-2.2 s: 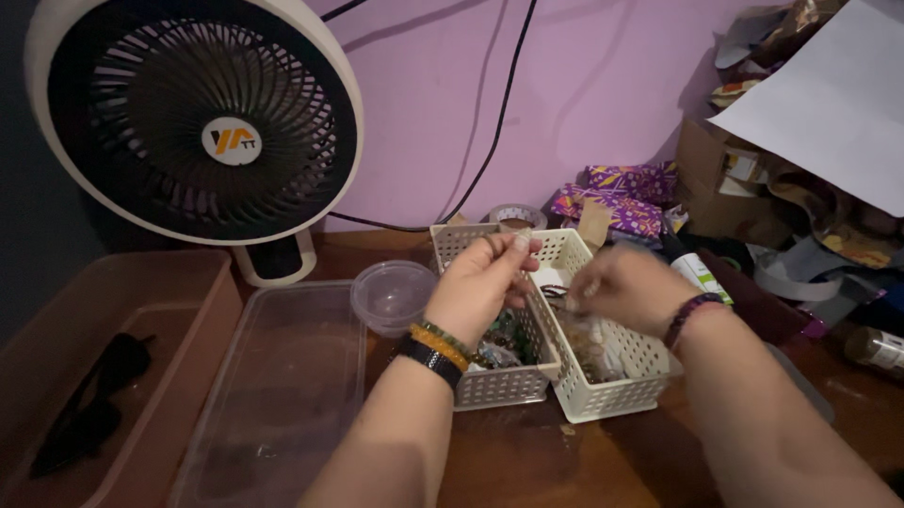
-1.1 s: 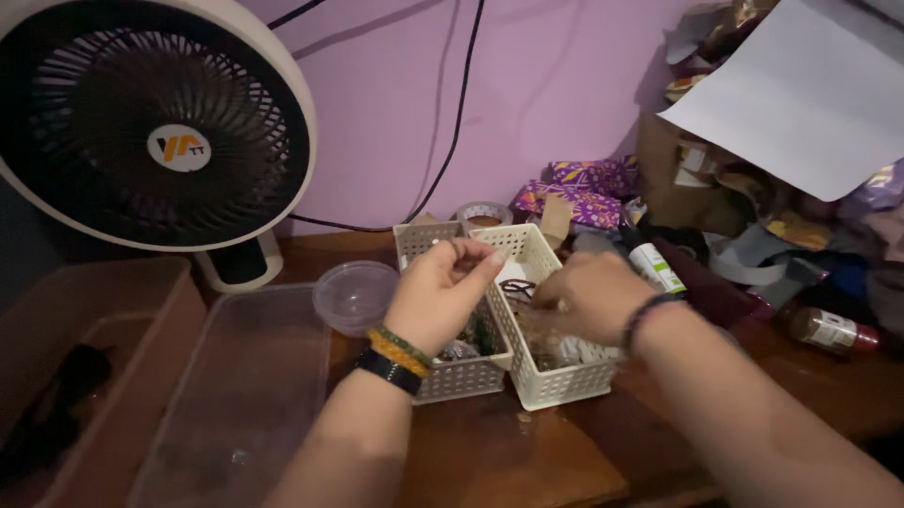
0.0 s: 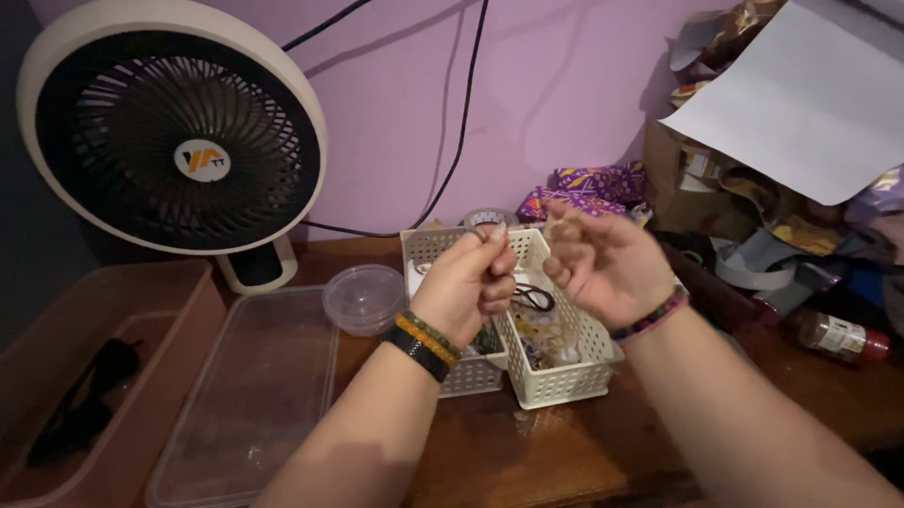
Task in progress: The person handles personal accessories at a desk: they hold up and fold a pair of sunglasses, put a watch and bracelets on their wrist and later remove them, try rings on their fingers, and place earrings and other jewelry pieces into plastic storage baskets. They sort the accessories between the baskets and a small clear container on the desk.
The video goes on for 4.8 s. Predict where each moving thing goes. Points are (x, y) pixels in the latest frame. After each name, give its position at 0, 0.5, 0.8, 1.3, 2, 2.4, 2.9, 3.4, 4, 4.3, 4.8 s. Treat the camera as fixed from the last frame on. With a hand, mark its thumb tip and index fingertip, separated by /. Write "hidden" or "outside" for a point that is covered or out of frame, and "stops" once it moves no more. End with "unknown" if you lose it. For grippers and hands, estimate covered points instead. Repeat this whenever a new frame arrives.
left hand: (498, 233)/(502, 242) (545, 274)/(544, 282) (579, 298)/(571, 295) (474, 237)/(487, 249) (449, 218)/(486, 221) (449, 206)/(488, 203) (492, 242)/(506, 256) (501, 233)/(509, 237) (477, 218)/(492, 212) (463, 214)/(486, 202) (440, 207)/(517, 187)
right hand: (588, 222)/(560, 210) (601, 271)/(472, 228) (687, 176)/(536, 143) (534, 333)/(521, 320) (528, 265)/(533, 263) (513, 290)/(506, 261) (558, 348)/(553, 335) (539, 268)/(550, 277) (528, 251)/(520, 236) (521, 241)/(504, 243) (535, 249)/(514, 260)

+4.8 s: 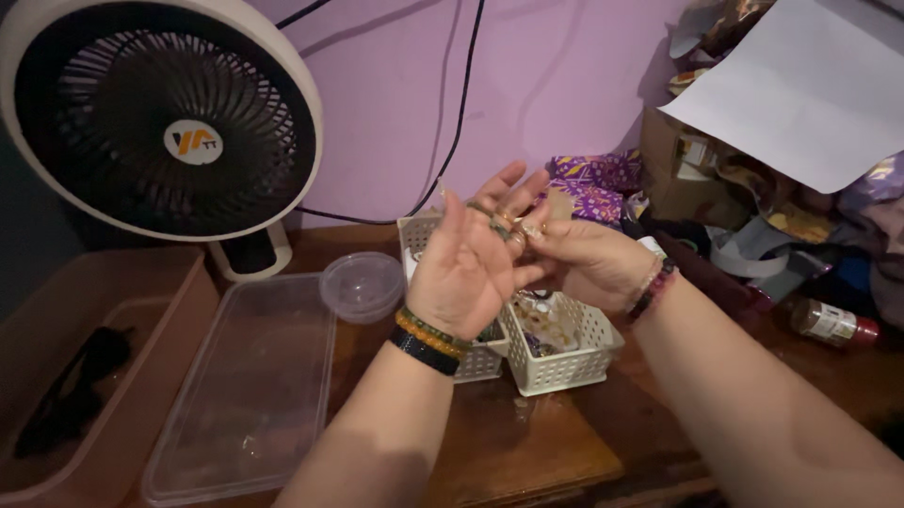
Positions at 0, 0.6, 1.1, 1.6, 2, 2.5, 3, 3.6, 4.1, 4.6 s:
left hand: (442, 188)/(520, 168) (476, 235)/(500, 250) (490, 248)/(489, 249) (493, 243)/(500, 239) (534, 268)/(545, 231) (497, 263)/(477, 265) (535, 310)/(512, 300) (547, 207)/(530, 198) (537, 190)/(525, 186) (560, 201)/(545, 198)
right hand: (537, 233)/(515, 244) (533, 319)/(531, 314) (542, 265)/(537, 266) (529, 249)/(524, 250) (533, 250)/(518, 221) (548, 311)/(519, 294) (545, 282)/(540, 276) (554, 232)/(558, 220) (557, 222)/(563, 180) (549, 244)/(576, 149)

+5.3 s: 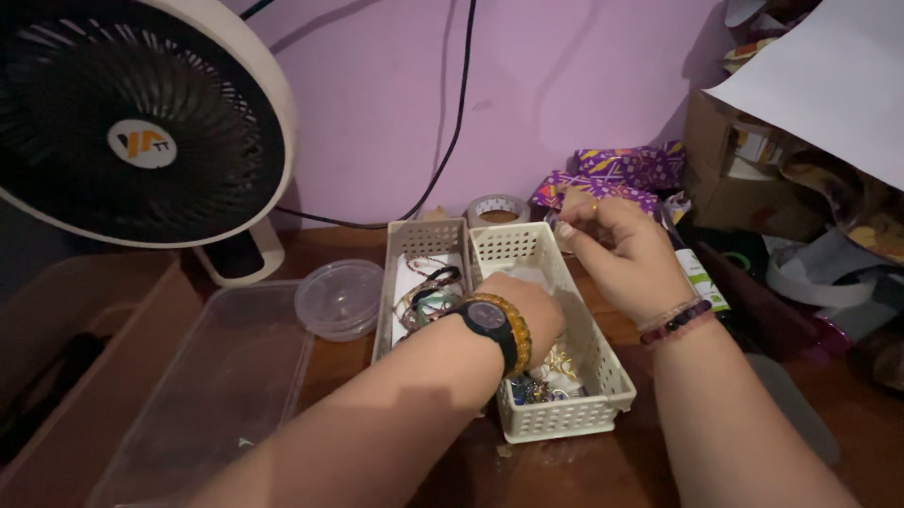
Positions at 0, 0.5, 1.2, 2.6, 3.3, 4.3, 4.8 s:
left hand: (529, 345)/(532, 336) (540, 296)/(538, 291) (512, 244)/(502, 244) (527, 254)/(528, 265) (463, 255)/(467, 265) (395, 215)/(454, 196) (433, 219)/(458, 208)
right hand: (566, 234)/(562, 223) (562, 236)/(554, 233) (549, 241)/(545, 193) (580, 220)/(547, 158) (539, 335)/(540, 326) (503, 265)/(498, 256) (506, 305)/(505, 294)

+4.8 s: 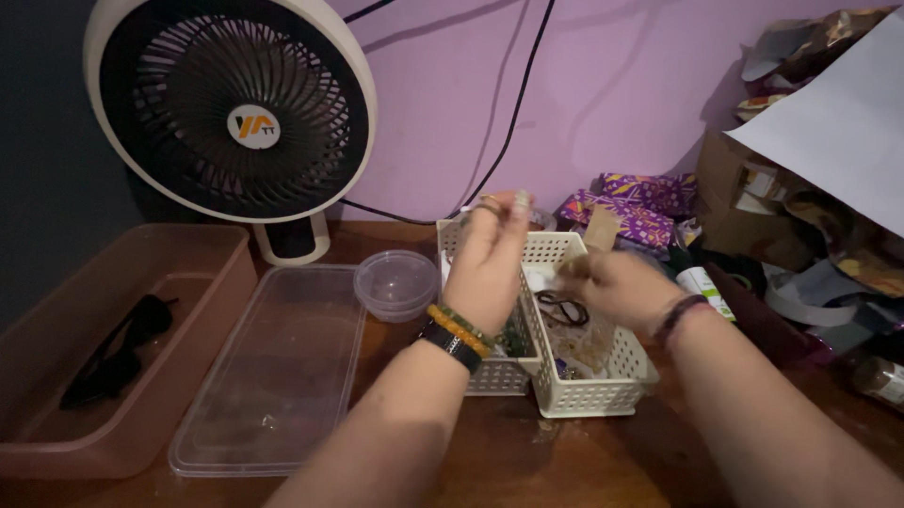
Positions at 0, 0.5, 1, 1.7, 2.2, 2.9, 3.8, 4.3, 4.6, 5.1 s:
gray perforated basket: (489, 313) (489, 313) (489, 313) (489, 313) (489, 313) (489, 313) (489, 313) (489, 313) (485, 290) (484, 297)
small round clear container: (397, 288) (397, 288) (397, 288) (397, 288) (397, 288) (397, 288) (397, 288) (397, 288) (405, 284) (399, 329)
round clear lid: (397, 278) (397, 278) (397, 278) (397, 278) (397, 278) (397, 278) (397, 278) (397, 278) (406, 272) (403, 313)
left hand: (519, 207)/(531, 202) (549, 242)/(559, 258) (559, 251)/(565, 234) (558, 260)/(550, 243) (526, 226)/(519, 216) (471, 261)/(471, 256) (522, 234)/(532, 255) (398, 241)/(394, 254) (435, 311)/(383, 238) (415, 341)/(370, 291)
right hand: (553, 294)/(548, 286) (584, 290)/(579, 291) (587, 243)/(579, 237) (575, 262)/(552, 265) (560, 278)/(545, 276) (565, 303)/(569, 297) (547, 264)/(532, 229) (430, 358)/(457, 305) (454, 350)/(459, 282) (428, 374)/(429, 291)

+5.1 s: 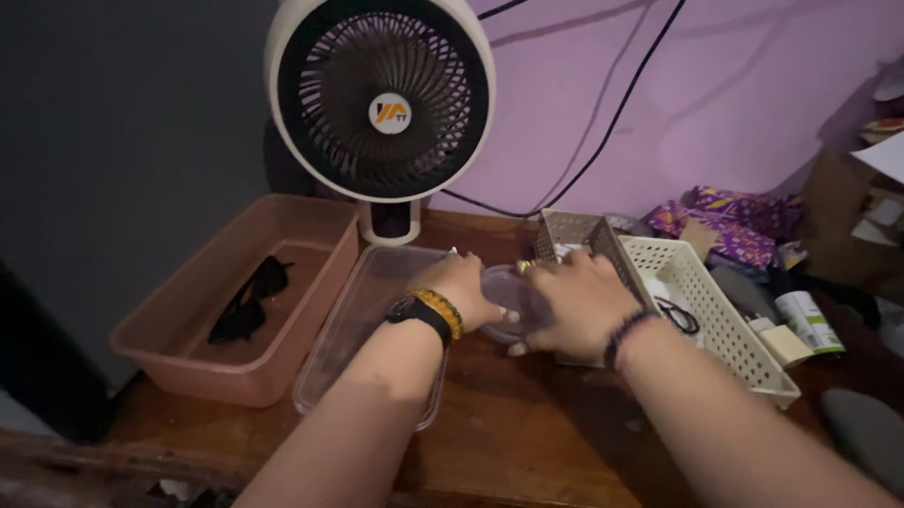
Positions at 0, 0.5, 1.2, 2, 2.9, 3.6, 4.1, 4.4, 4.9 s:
round clear lid: (508, 292) (503, 264) (499, 276) stops
left hand: (512, 321)/(469, 270) (464, 256)/(444, 265) (497, 227)/(497, 207) (527, 259)/(525, 242) (484, 315)/(469, 299) (518, 296)/(513, 276) (515, 315)/(514, 286) (508, 317)/(508, 289) (501, 311)/(505, 284)
right hand: (526, 352)/(530, 276) (496, 304)/(522, 230) (498, 221)/(480, 236) (521, 239)/(509, 248) (532, 313)/(518, 306) (525, 306)/(507, 307) (529, 317)/(514, 312) (522, 317)/(515, 320) (519, 302)/(516, 298)

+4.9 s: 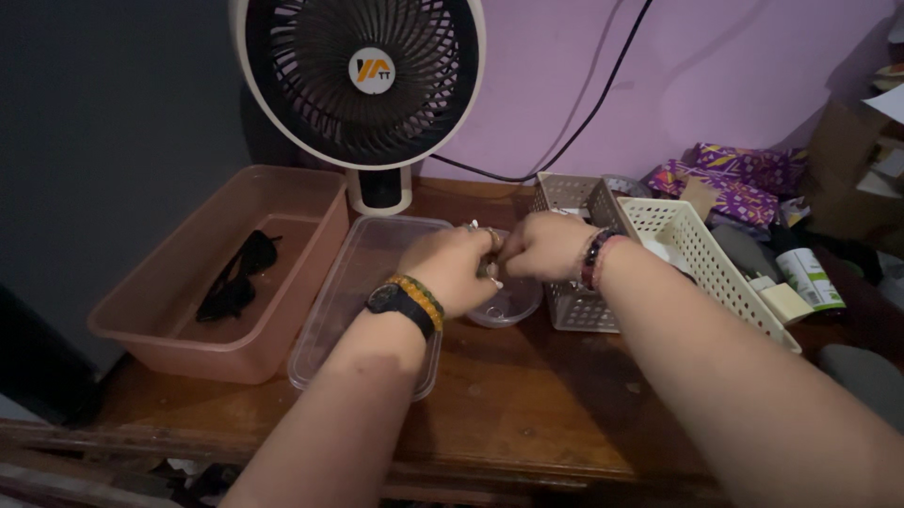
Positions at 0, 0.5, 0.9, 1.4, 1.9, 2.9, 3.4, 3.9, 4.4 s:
left hand: (494, 281)/(498, 254) (510, 272)/(501, 237) (507, 253)/(501, 233) (502, 289)/(480, 263) (501, 264)/(507, 245) (440, 192)/(517, 266) (415, 168)/(500, 246) (440, 193)/(511, 281) (436, 185)/(512, 274)
right hand: (513, 272)/(510, 268) (515, 219)/(508, 218) (531, 188)/(500, 208) (540, 207)/(522, 207) (556, 171)/(504, 189) (500, 255)/(495, 232) (512, 278)/(512, 264) (485, 270)/(488, 248) (492, 267)/(487, 249)

